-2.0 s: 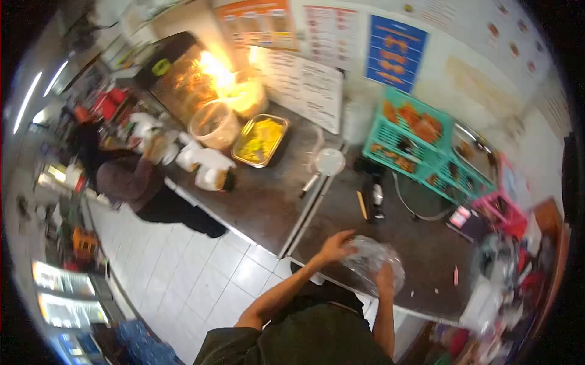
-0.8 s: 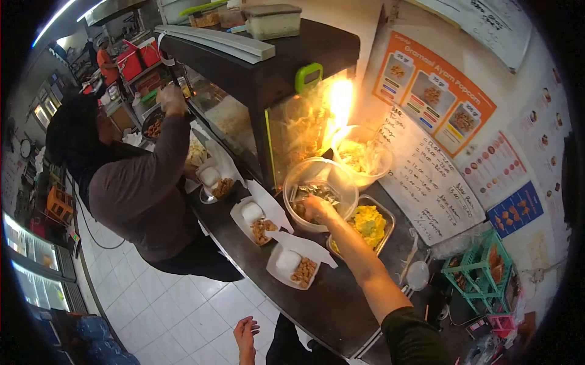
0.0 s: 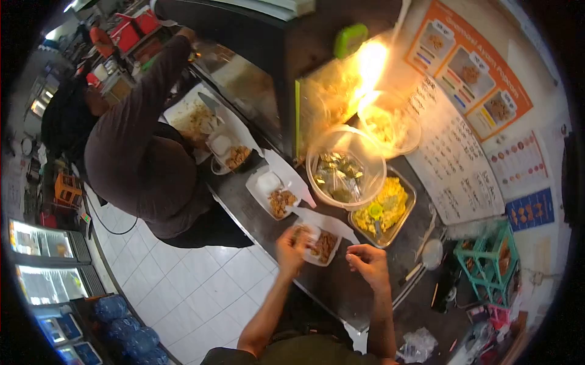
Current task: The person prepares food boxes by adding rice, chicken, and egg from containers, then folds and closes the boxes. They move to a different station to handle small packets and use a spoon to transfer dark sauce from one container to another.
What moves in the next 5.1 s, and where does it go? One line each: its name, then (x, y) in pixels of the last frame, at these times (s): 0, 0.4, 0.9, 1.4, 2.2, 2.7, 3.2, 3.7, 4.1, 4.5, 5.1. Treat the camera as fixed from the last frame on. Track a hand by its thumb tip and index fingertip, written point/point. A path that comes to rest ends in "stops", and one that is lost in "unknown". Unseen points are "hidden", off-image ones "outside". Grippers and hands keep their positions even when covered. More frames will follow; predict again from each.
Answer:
lime green scoop: (375, 211) (375, 211) (375, 211) (375, 211) (375, 211) (375, 211) (375, 211) (374, 212) (386, 230) (392, 216) (365, 215)
small clear seaweed packet: (300, 236) (307, 234) (313, 234) (321, 240) stops
small clear seaweed packet: hidden hidden (327, 169) (366, 184) (282, 219) (280, 213) (279, 206) stops
small clear seaweed packet: hidden hidden hidden (337, 206) (258, 250) (270, 248) (376, 215) hidden hidden hidden hidden
left hand: (305, 234)/(308, 228) (309, 241)/(302, 219) (314, 244)/(309, 229) (340, 206)/(340, 198) (265, 247)/(265, 248) (273, 255)/(271, 250) (335, 268)/(334, 255) (287, 274)/(286, 266) (286, 270)/(286, 264) (282, 267)/(282, 262) (279, 274)/(279, 268)
right hand: (348, 258)/(347, 252) (345, 224)/(347, 216) (337, 173)/(341, 175) (368, 193)/(365, 192) (269, 223)/(269, 213) (283, 223)/(282, 214) (374, 243)/(381, 218) (374, 227)/(380, 226) (390, 237)/(394, 236) (384, 234)/(385, 232) (369, 221)/(369, 229)

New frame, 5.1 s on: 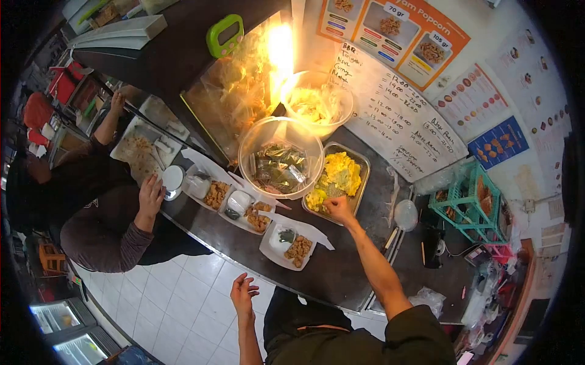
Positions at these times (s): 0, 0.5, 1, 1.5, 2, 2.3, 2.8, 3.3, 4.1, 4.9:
lime green scoop: (319, 197) (337, 198) (285, 248) (281, 246) (350, 185) (334, 176) (316, 198) (327, 194) (242, 221) (327, 202)
left hand: (247, 280)/(247, 274) (244, 291)/(243, 285) (262, 291)/(262, 285) (256, 292)/(256, 286) (253, 287)/(253, 281) (240, 293)/(240, 288) (252, 288)/(252, 284) (249, 288)/(249, 283) (231, 304)/(233, 300) (199, 266)/(201, 266)
right hand: (324, 202)/(326, 210) (350, 203)/(347, 208) (292, 257)/(294, 259) (290, 252)/(290, 256) (349, 195)/(351, 197) (333, 195)/(334, 197) (322, 208)/(325, 215) (343, 199)/(342, 205) (249, 233)/(253, 232) (330, 220)/(325, 230)

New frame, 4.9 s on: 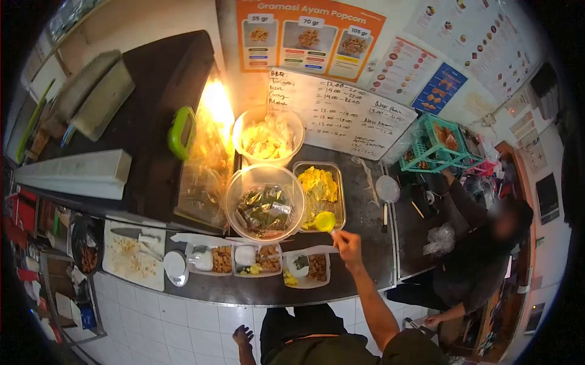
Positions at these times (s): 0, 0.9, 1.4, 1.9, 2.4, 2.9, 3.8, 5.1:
lime green scoop: (324, 222) (305, 201) (324, 199) (240, 269) (222, 264) (231, 263) (233, 262) (247, 269)
left hand: (242, 325)/(242, 324) (252, 337)/(252, 336) (247, 333)/(246, 332) (212, 332)/(214, 331) (188, 327)/(191, 325) (188, 324)/(191, 323) (194, 330)/(197, 329) (198, 328)/(198, 325)
right hand: (335, 234)/(334, 243) (319, 200)/(322, 208) (345, 204)/(343, 208) (243, 276)/(245, 282) (218, 279)/(221, 280) (223, 273)/(227, 271) (227, 273)/(231, 275) (252, 280)/(251, 284)

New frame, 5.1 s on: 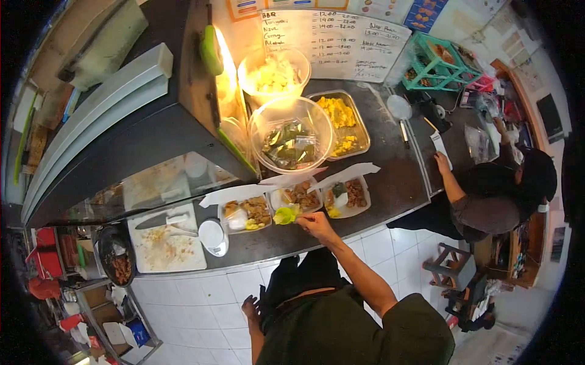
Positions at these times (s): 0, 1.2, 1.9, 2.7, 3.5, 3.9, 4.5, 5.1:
red paper meal box: (346, 197) (346, 197) (363, 204) (362, 204) (367, 206) (360, 207) (364, 205) (369, 203)
lime green scoop: (285, 215) (345, 132) stops
left hand: (251, 296)/(250, 293) (266, 254)/(268, 252) (345, 218)/(337, 216) (341, 219)/(332, 211) (345, 211)/(338, 203) (333, 215)/(332, 211) (349, 202)/(344, 204) (362, 220)/(358, 190)
right hand: (298, 219)/(298, 224) (385, 149)/(385, 150) (381, 202)/(384, 196) (372, 215)/(373, 207) (390, 209)/(390, 200) (385, 204)/(383, 204) (380, 202)/(383, 197) (378, 217)/(373, 193)

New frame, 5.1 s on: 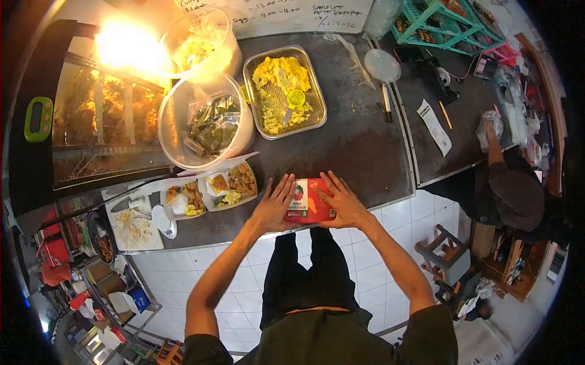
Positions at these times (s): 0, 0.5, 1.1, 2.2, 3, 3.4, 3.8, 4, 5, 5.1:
red paper meal box: (309, 200) (309, 199) (313, 193) (352, 182) (355, 166) (360, 162) (338, 154) (332, 159) (392, 149) (495, 130)
left hand: (299, 220)/(295, 182) (294, 217)/(303, 191) (292, 210)/(294, 199) (307, 213)/(311, 206) (308, 214)/(314, 196) (313, 209)/(317, 192) (325, 191)/(324, 173) (325, 192)/(321, 172) (377, 180)/(378, 157) (327, 193)/(323, 175)
right hand: (322, 220)/(317, 187) (327, 219)/(316, 205) (333, 216)/(329, 203) (393, 162)/(395, 153) (450, 89)/(447, 96) (446, 110)/(446, 113) (397, 144)/(394, 152) (336, 179)/(337, 185) (331, 209)/(335, 205) (306, 202)/(311, 198)

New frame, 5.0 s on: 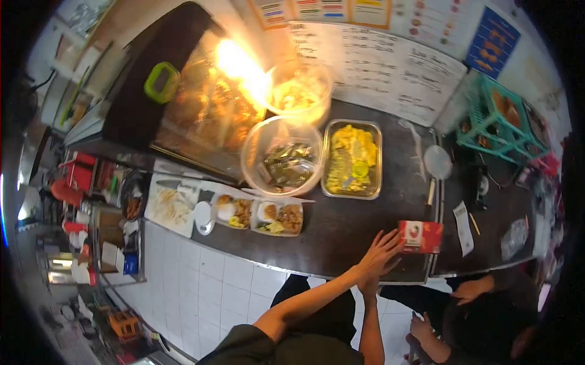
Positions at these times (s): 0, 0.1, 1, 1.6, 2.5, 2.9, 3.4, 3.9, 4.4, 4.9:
red paper meal box: (420, 237) (507, 239) stops
red paper meal box: (278, 218) (278, 218) (318, 247) (319, 246) (318, 249) (316, 247) (318, 250) stops
left hand: (398, 258)/(405, 240) (356, 253)/(360, 239) (294, 248)/(293, 242) (286, 226)/(285, 222) (287, 247)/(285, 237) (282, 238)/(285, 226) (297, 241)/(295, 234) stops
right hand: (352, 269)/(356, 268) (334, 256)/(340, 254) (318, 251)/(321, 246) (358, 241)/(359, 236) (346, 262)/(350, 250) (345, 252)/(349, 254) (339, 251)/(343, 254) (338, 252)/(347, 251) stops

